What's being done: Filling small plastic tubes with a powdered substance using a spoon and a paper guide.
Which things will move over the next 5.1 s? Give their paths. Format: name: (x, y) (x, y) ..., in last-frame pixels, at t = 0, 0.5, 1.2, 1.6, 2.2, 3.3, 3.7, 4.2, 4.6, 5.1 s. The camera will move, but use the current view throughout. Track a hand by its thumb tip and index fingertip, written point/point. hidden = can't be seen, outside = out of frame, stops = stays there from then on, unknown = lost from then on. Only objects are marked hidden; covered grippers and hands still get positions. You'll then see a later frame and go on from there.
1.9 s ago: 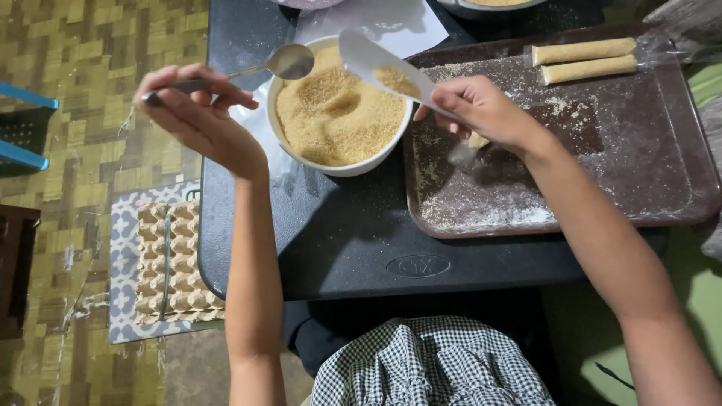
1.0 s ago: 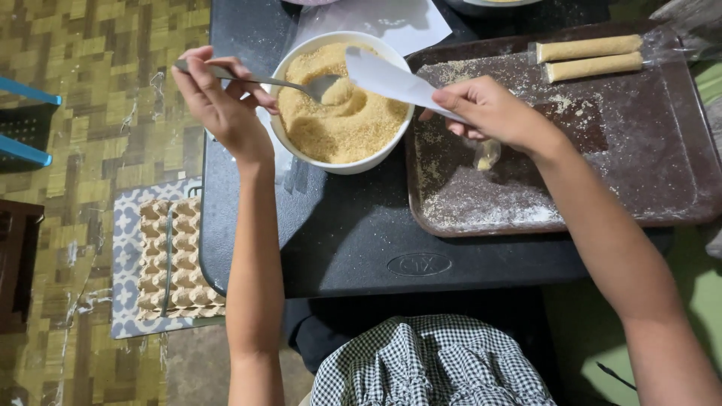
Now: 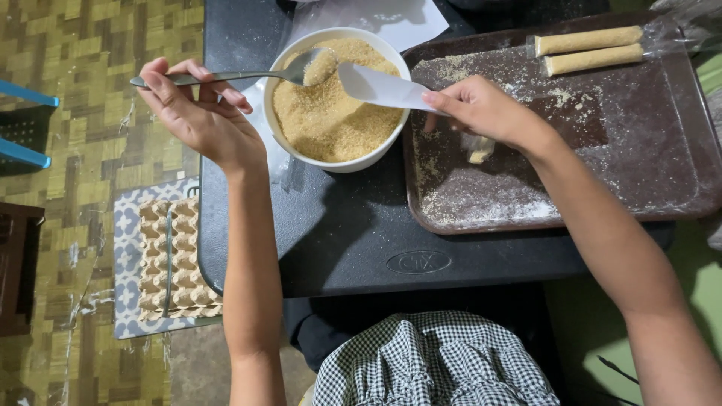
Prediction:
metal spoon: (239, 76) (288, 79) (298, 75) (289, 70) (231, 55) (261, 79) (263, 77) (266, 79) (263, 78) (260, 78)
white folded paper guide: (389, 90) (399, 102) (399, 99) (399, 85) (399, 59) (411, 51) (418, 47) (433, 48) (486, 27) (632, 9)
clear plastic tube of powder: (481, 149) (478, 155) (476, 155) (474, 154) (471, 151) (469, 146) (468, 144) (466, 145) (472, 113) (523, 121)
left hand: (149, 82)/(174, 68) (210, 76)/(231, 64) (221, 79)/(243, 67) (200, 92)/(229, 79) (148, 92)/(164, 73) (197, 68)/(223, 66) stops
right hand: (428, 103)/(430, 132) (429, 110)/(424, 130) (429, 98)/(423, 130) (428, 91)/(424, 123) (434, 82)/(422, 108) (447, 70)/(425, 101) (449, 70)/(426, 97) (451, 73)/(436, 108) (468, 49)/(465, 76) outside/(617, 45)

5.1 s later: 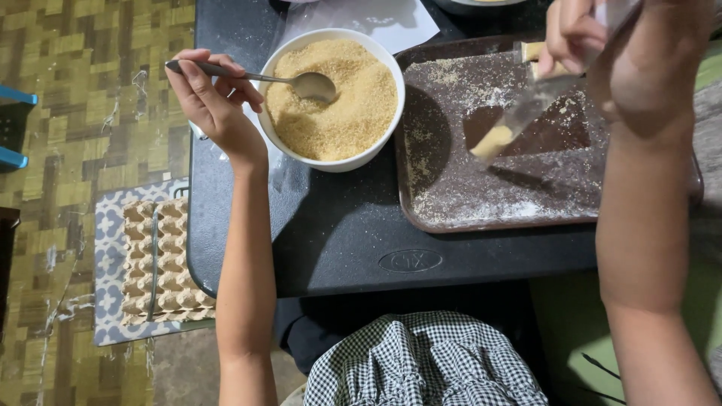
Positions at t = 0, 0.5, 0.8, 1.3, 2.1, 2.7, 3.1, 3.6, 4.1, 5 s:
metal spoon: (255, 77) (251, 76) (242, 72) (232, 62) (232, 61) (258, 80) (225, 76) (266, 75) (281, 72) (258, 67)
white folded paper guide: (615, 17) (508, 20) (465, 22) (430, 19) (647, 12) (389, 81) (385, 88) (384, 101) (378, 97) (370, 96)
clear plastic tube of powder: (513, 122) (517, 137) (501, 138) (483, 148) (522, 108) (489, 156) (485, 159) stops
left hand: (189, 69)/(213, 63) (181, 68)/(206, 62) (169, 74)/(193, 64) (161, 82)/(183, 65) (166, 80)/(191, 65) (195, 62)/(218, 57) (140, 72)/(161, 60) (184, 69)/(206, 59) (202, 78)/(223, 66) (162, 94)/(192, 75)
right hand: outside/(600, 51) (464, 49)/(472, 53) (461, 61)/(450, 68) (441, 50)/(424, 75) outside/(636, 41) (426, 96)/(414, 112) (419, 102)/(410, 116) (414, 111)/(407, 127) (412, 108)/(403, 127) (411, 105)/(403, 128)

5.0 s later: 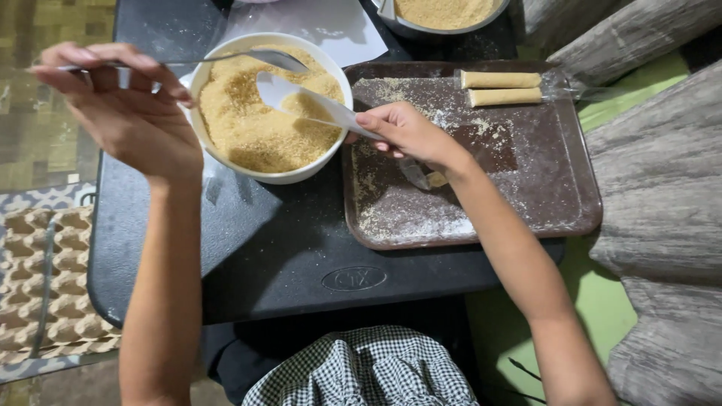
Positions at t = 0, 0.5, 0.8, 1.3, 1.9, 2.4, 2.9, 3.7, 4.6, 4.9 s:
metal spoon: (186, 62) (166, 53) (161, 47) (160, 43) (155, 41) (141, 47) (145, 47) (155, 52) (214, 101) (178, 85)
white folded paper guide: (316, 107) (314, 96) (317, 90) (317, 83) (320, 83) (322, 78) (349, 55) (451, 61) (328, 53) (321, 83)
clear plastic tube of powder: (424, 178) (424, 178) (424, 178) (423, 177) (423, 176) (429, 174) (426, 165) (442, 148) (437, 155) (416, 169)
left hand: (51, 81)/(97, 62) (48, 73)/(73, 61) (58, 75)/(93, 62) (73, 79)/(87, 59) (80, 81)/(90, 70) (23, 78)/(46, 65) (10, 78)/(48, 64) (18, 78)/(58, 60) (131, 60)/(180, 65) (75, 64)/(131, 54)
right hand: (358, 120)/(349, 142) (363, 117)/(348, 138) (365, 115)/(349, 137) (366, 112)/(350, 134) (369, 112)/(350, 131) (371, 108)/(358, 130) (391, 97)/(363, 110) (450, 47)/(416, 64) (376, 81)/(370, 94) (363, 106)/(354, 119)

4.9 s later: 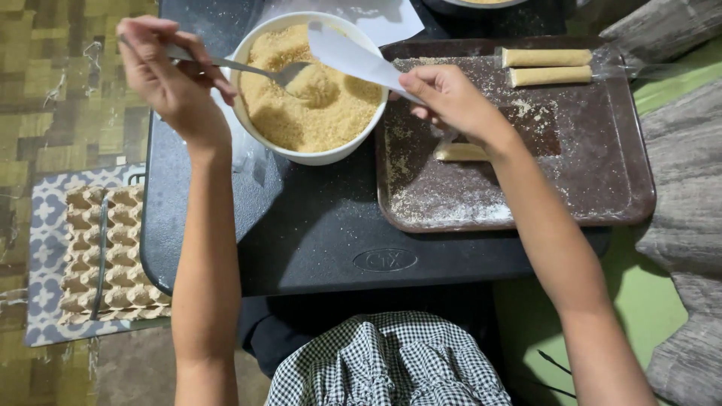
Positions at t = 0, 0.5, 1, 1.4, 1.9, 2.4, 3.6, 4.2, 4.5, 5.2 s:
metal spoon: (223, 63) (193, 56) (257, 57) (255, 52) (226, 52) (197, 50) (220, 57) (228, 61) (213, 68) (281, 78)
white folded paper guide: (359, 62) (352, 75) (357, 89) (355, 87) (354, 82) (395, 33) (641, 12) (638, 11) (372, 73) (359, 106)
clear plastic tube of powder: (453, 151) (453, 153) (454, 156) (454, 157) (455, 156) (457, 145) (518, 109) (559, 128) (486, 145) (497, 159)
left hand: (132, 43)/(181, 33) (76, 46)/(123, 34) (159, 44)/(203, 39) (146, 46)/(191, 36) (124, 55)/(155, 41) (94, 66)/(131, 58) (117, 59)/(159, 51) (124, 60)/(166, 54) (96, 71)/(140, 56) (176, 66)/(214, 56)
right hand: (401, 84)/(390, 99) (391, 91)/(387, 118) (385, 95)/(385, 126) (387, 95)/(386, 127) (390, 92)/(389, 127) (427, 62)/(403, 93) outside outside/(596, 8) (416, 91)/(408, 109) (390, 120)/(387, 148)

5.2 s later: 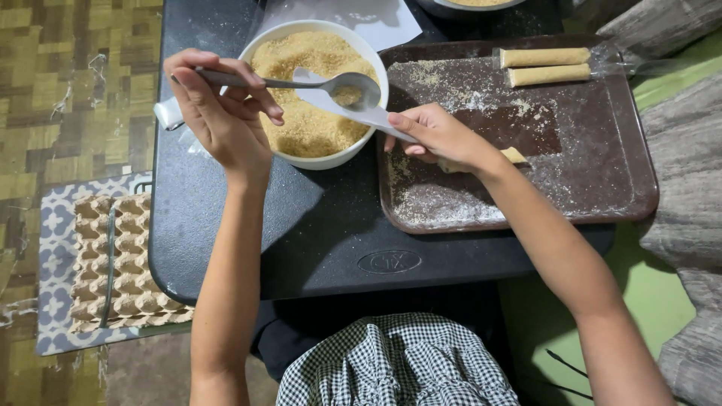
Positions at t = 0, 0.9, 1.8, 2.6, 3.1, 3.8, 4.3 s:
metal spoon: (282, 85) (237, 71) (195, 71) (266, 77) (254, 69) (212, 61) (215, 64)
white folded paper guide: (359, 109) (369, 87) (370, 85) (368, 102) (365, 101) (402, 43) (406, 42)
clear plastic tube of powder: (496, 158) (466, 159) (467, 159) (504, 157) stops
left hand: (180, 76)/(217, 65) (175, 75)/(206, 68) (90, 86)/(125, 64) (170, 77)/(204, 70) (154, 77)/(185, 64) (109, 80)/(139, 63) (112, 76)/(143, 65)
right hand: (389, 122)/(387, 150) (410, 107)/(407, 135) (412, 100)/(394, 122) (399, 109)/(387, 138) (400, 109)/(386, 139) (438, 75)/(409, 104) (439, 77)/(406, 86)

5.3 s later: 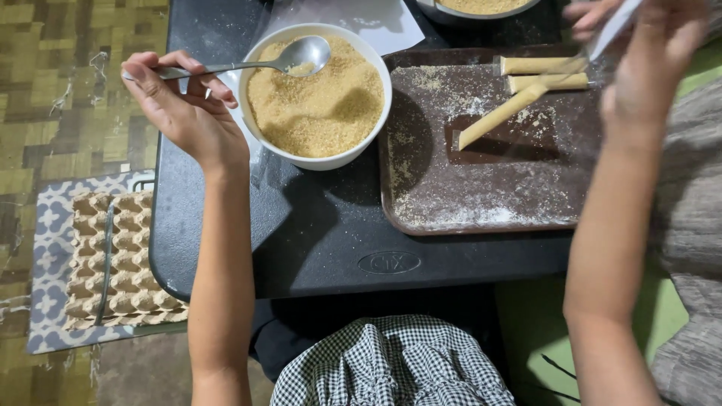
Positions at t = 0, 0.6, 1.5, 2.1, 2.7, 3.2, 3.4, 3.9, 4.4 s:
metal spoon: (228, 68) (236, 68) (233, 67) (229, 67) (227, 68) (225, 68) (222, 75) (257, 93) (255, 103)
white folded paper guide: (615, 25) (694, 81) (569, 51) (525, 73) (486, 94) (501, 94) (502, 86) (464, 38) (430, 76)
clear plastic tube of powder: (510, 109) (564, 111) (548, 96) (559, 95) (581, 93) (592, 92) (574, 97) stops
clear plastic tube of powder: (539, 65) (539, 65) (539, 65) (539, 65) (559, 64) (567, 64) (561, 66) stops
clear plastic tube of powder: (548, 82) (548, 82) (548, 82) (548, 82) (574, 78) (583, 78) (567, 81) stops
left hand: (131, 74)/(162, 63) (140, 71)/(170, 61) (135, 70)/(167, 61) (134, 71)/(164, 61) (133, 70)/(163, 63) (131, 69)/(161, 61) (127, 73)/(165, 64) (201, 85)/(234, 87) (224, 91)/(221, 56)
right hand: outside (629, 97)/(639, 91) (560, 83)/(576, 66) (637, 49)/(645, 39) (527, 100)/(500, 73) (542, 101)/(512, 73) (536, 90)/(514, 70) (466, 60)/(454, 71) (429, 110)/(415, 106)

